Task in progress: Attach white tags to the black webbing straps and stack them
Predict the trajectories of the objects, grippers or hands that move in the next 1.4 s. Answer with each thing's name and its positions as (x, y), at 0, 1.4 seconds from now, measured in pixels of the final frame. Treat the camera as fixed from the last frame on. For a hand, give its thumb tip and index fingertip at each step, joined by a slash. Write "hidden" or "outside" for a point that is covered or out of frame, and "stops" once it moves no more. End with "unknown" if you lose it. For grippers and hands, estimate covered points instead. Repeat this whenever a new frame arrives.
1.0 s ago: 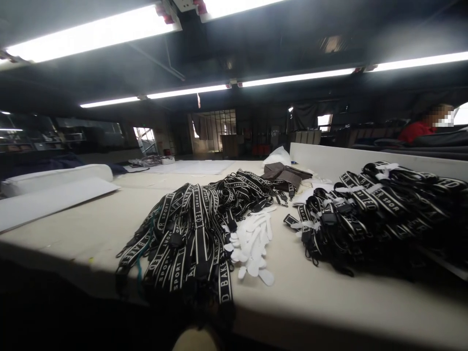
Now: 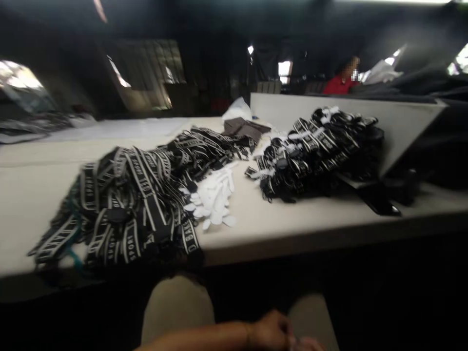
left hand: (297, 320)/(296, 313) outside
right hand: (287, 316)/(288, 307) outside

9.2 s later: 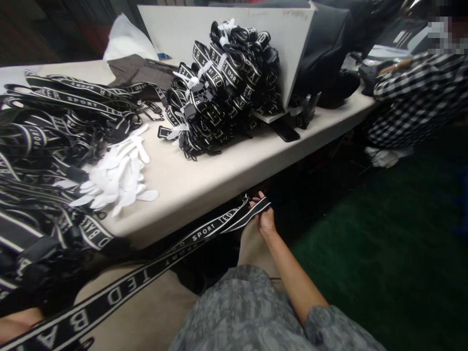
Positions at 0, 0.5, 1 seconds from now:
black lettered webbing strap: (165, 261) (136, 288) (143, 239)
right hand: (253, 204)/(258, 193) (247, 218)/(248, 217) (237, 256)/(225, 261)

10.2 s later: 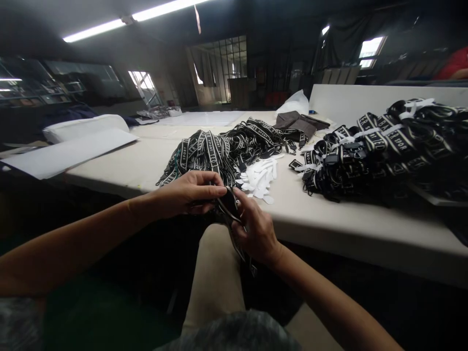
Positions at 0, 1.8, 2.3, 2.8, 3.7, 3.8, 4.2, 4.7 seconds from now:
black lettered webbing strap: (231, 208) (160, 213) (162, 210) (199, 216) (247, 248) (248, 253) (239, 250) (244, 256)
left hand: (229, 191)/(220, 193) (39, 136)/(22, 162) (70, 151)/(70, 154) (153, 183)/(160, 176) (213, 216)/(234, 216) (218, 218)/(236, 217) (229, 216)/(238, 216) (231, 221)/(240, 224)
right hand: (238, 217)/(230, 192) (222, 233)/(220, 235) (226, 237)/(230, 237) (231, 263)/(226, 272) (235, 212)/(241, 228) (235, 218)/(237, 228) (236, 221)/(244, 229) (250, 222)/(259, 235)

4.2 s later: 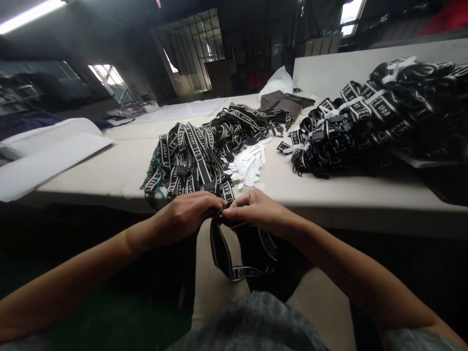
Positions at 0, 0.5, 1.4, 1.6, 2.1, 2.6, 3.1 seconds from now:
black lettered webbing strap: (228, 244) (235, 248) (264, 264) (285, 275) (308, 273) (314, 267) (308, 260)
left hand: (214, 211)/(224, 209) (219, 215)/(226, 217) (251, 250)/(262, 245) (271, 263)/(279, 257) (316, 261)/(301, 265) (322, 244)/(308, 257) (320, 248)/(304, 254)
right hand: (222, 215)/(232, 221) (239, 213)/(248, 225) (263, 246)/(263, 252) (281, 260)/(291, 272) (317, 263)/(311, 274) (317, 255)/(317, 268) (315, 258)/(319, 267)

